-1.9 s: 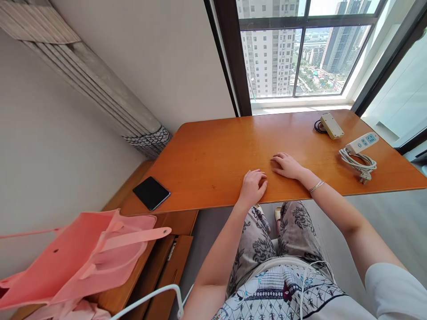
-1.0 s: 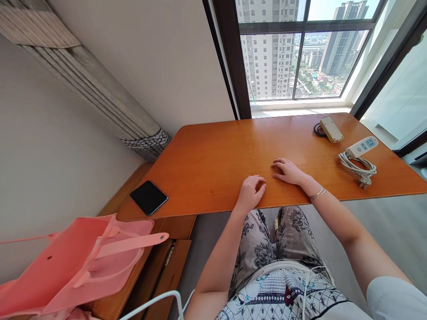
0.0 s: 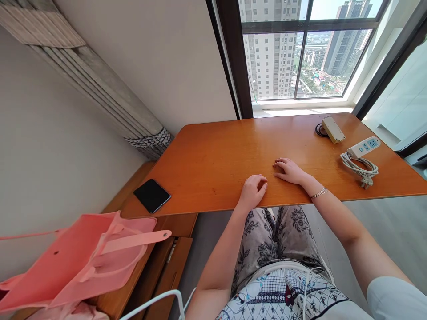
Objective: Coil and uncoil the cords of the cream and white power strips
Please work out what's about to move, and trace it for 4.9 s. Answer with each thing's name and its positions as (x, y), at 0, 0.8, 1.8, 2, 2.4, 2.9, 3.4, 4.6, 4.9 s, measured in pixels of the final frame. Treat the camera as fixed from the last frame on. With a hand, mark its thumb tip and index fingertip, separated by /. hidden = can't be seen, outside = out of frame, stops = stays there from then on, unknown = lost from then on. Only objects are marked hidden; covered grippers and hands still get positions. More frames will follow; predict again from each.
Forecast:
white power strip with cord: (363, 148) (363, 148) (363, 148) (363, 148) (363, 148) (363, 148) (362, 148) (296, 151) (292, 150)
left hand: (265, 183)/(267, 182) (265, 183)/(267, 182) (266, 183)/(267, 182) (266, 184)/(268, 183) (266, 184)/(268, 183) (266, 185)/(268, 183) (267, 185)/(269, 184) (264, 159)/(265, 149) (265, 159)/(263, 152)
right hand: (274, 174)/(272, 167) (274, 174)/(271, 167) (274, 175)/(271, 167) (274, 175)/(271, 167) (274, 175)/(271, 168) (292, 156)/(290, 148) (337, 162)/(348, 162) (271, 152)/(268, 145) (266, 161)/(264, 153)

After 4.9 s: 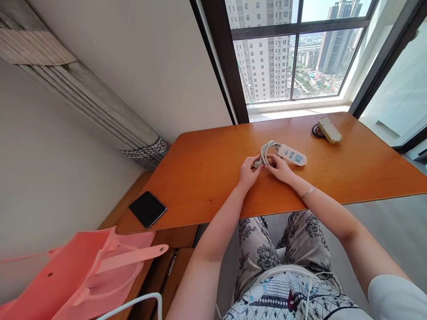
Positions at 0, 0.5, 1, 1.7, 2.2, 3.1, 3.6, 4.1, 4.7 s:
white power strip with cord: (289, 155) (288, 152) (291, 158) (291, 162) (290, 161) (283, 161) (269, 155) (265, 155) (268, 152)
left hand: (262, 165)/(260, 157) (262, 164)/(255, 160) (265, 166)/(260, 162) (267, 167)/(260, 162) (264, 165)/(259, 164) (255, 163)/(251, 161) (243, 161)/(238, 158) (240, 160)/(232, 157) (246, 157)/(241, 151)
right hand: (263, 166)/(261, 159) (266, 166)/(266, 160) (267, 174)/(265, 163) (265, 165)/(259, 164) (264, 167)/(260, 165) (305, 142)/(315, 134) (294, 144)/(310, 139) (284, 149)/(307, 136) (283, 149)/(305, 134)

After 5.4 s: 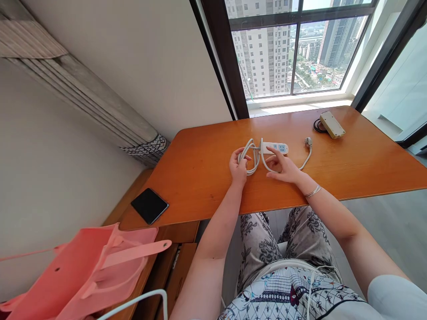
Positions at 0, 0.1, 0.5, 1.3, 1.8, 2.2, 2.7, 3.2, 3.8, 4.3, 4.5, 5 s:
white power strip with cord: (273, 148) (272, 149) (275, 150) (270, 154) (276, 148) (286, 141) (304, 132) (279, 146) (272, 152) (265, 161) (267, 160) (266, 154)
left hand: (247, 160)/(244, 150) (247, 158)/(244, 152) (243, 153)/(242, 153) (223, 148)/(226, 153) (224, 149)/(227, 152) (219, 148)/(228, 152) (222, 148)/(229, 151) (233, 147)/(237, 152) (237, 150)/(238, 150) (249, 155)/(248, 154) (255, 158)/(255, 156) (269, 167)/(271, 162)
right hand: (265, 172)/(263, 148) (264, 173)/(260, 152) (290, 143)/(284, 137) (275, 162)/(276, 145) (277, 152)/(279, 145) (284, 145)/(290, 139) (300, 137)/(308, 134) (278, 149)/(285, 140) (272, 156)/(274, 148) (266, 164)/(267, 156) (266, 163)/(267, 156) (270, 155)/(267, 153)

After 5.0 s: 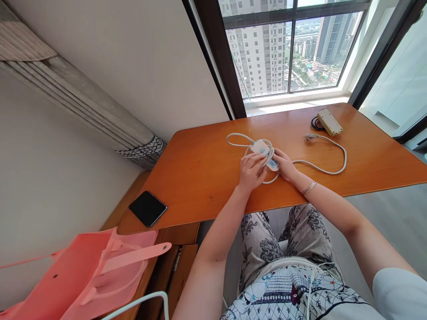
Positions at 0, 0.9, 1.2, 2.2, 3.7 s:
white power strip with cord: (264, 153) (261, 152) (251, 149) (275, 152) (336, 149)
left hand: (268, 166)/(269, 161) (267, 162)/(266, 159) (254, 154)/(254, 153) (262, 167)/(264, 155) (184, 166)/(175, 165)
right hand: (269, 154)/(266, 152) (271, 158)/(270, 149) (270, 160)/(268, 153) (270, 152)/(274, 149) (334, 152)/(335, 146)

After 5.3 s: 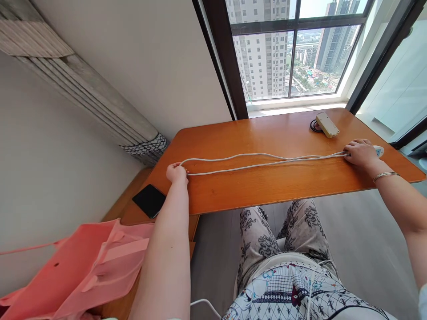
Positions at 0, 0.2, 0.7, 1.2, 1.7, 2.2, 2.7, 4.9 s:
left hand: (185, 168)/(182, 164) (189, 168)/(186, 163) (186, 159)/(184, 161) unknown
right hand: (344, 154)/(344, 153) (345, 153)/(343, 153) (347, 151)/(345, 151) (344, 153)/(348, 151) (331, 156)/(329, 148) (315, 153)/(313, 153) (323, 149)/(322, 149) (330, 152)/(338, 156)

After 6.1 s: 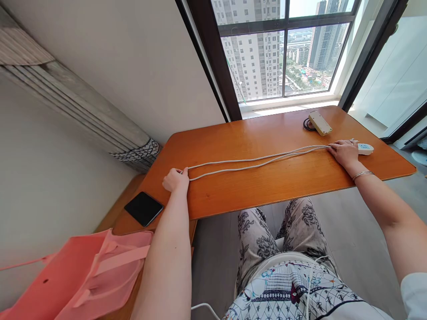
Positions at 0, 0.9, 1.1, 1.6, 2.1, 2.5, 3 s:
right hand: (327, 147)/(327, 147) (329, 145)/(340, 138) (329, 145)/(338, 139) (329, 145)/(337, 141) (329, 145)/(337, 138) (335, 145)/(339, 138) (334, 148)/(336, 138)

